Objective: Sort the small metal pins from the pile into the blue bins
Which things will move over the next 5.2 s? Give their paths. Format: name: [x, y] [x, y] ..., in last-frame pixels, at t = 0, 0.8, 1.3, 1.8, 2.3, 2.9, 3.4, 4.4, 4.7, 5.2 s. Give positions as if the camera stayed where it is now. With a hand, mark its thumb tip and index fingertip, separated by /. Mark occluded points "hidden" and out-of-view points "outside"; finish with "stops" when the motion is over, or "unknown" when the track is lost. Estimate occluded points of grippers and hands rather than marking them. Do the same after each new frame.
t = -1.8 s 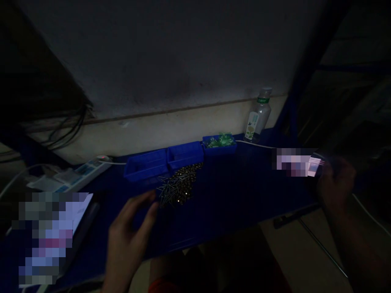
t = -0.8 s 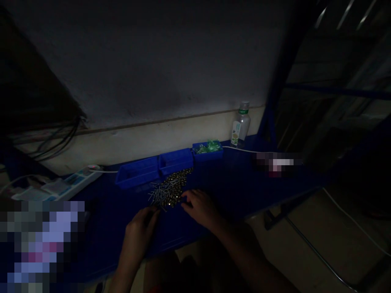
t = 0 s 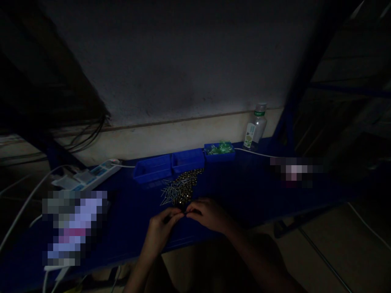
thin silver metal pin: [183, 214] [182, 212] [181, 211] [180, 211] [177, 214] [177, 221] [178, 218] [176, 221] [174, 222] [178, 222]
right hand: [188, 216]/[188, 214] [184, 213]/[183, 215] [183, 212]/[182, 215] [184, 214]/[183, 216] [181, 215]/[182, 216] [183, 220]/[182, 221] [183, 220]/[182, 222] [180, 225]/[179, 224] stops

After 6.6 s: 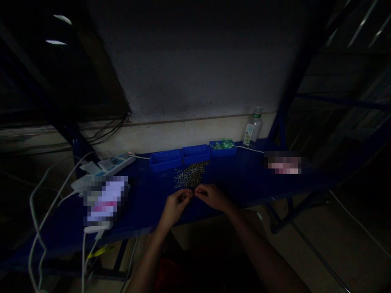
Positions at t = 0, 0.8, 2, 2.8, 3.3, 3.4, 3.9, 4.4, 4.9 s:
small brass fitting: hidden hidden [208, 161] [198, 196] [198, 195] [197, 194] [197, 196] stops
left hand: [192, 196]/[194, 193] [191, 195]/[193, 195] [188, 190]/[191, 190] [195, 199]/[199, 200] [194, 197]/[197, 199] [193, 197]/[196, 199] stops
right hand: [196, 194]/[195, 195] [196, 194]/[194, 195] [208, 160]/[209, 162] [199, 197]/[198, 196] [199, 196]/[197, 195] [199, 195]/[197, 195] [199, 199]/[196, 198] stops

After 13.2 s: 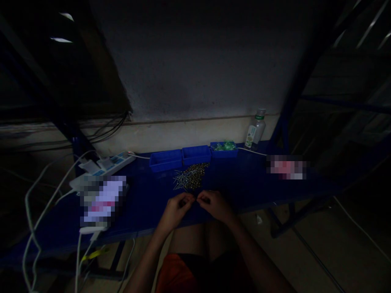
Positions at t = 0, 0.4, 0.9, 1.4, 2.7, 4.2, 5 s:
thin silver metal pin: [195, 199] [197, 199] [195, 199] [197, 202] [191, 173] hidden hidden
left hand: [194, 200]/[196, 200] [195, 201]/[198, 201] [194, 201]/[196, 200] [198, 204]/[198, 202] [192, 173]/[191, 175] [183, 197]/[185, 193] [184, 197]/[186, 194]
right hand: [199, 200]/[198, 201] [200, 199]/[199, 200] [199, 200]/[198, 200] [200, 204]/[197, 203] [243, 181]/[243, 175] [264, 175]/[269, 175] [265, 175]/[273, 173]

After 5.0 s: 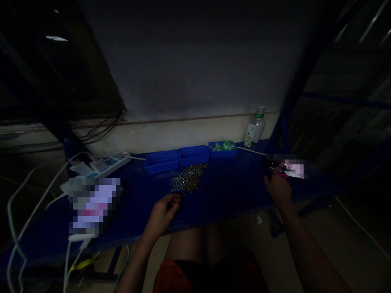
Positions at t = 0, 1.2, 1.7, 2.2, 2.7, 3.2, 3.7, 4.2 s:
right hand: [265, 176]/[273, 174] [265, 176]/[271, 174] [266, 176]/[275, 172] [266, 176]/[277, 170] [288, 175]/[299, 174] [287, 177]/[298, 174] [287, 178]/[298, 174] [287, 176]/[297, 170]

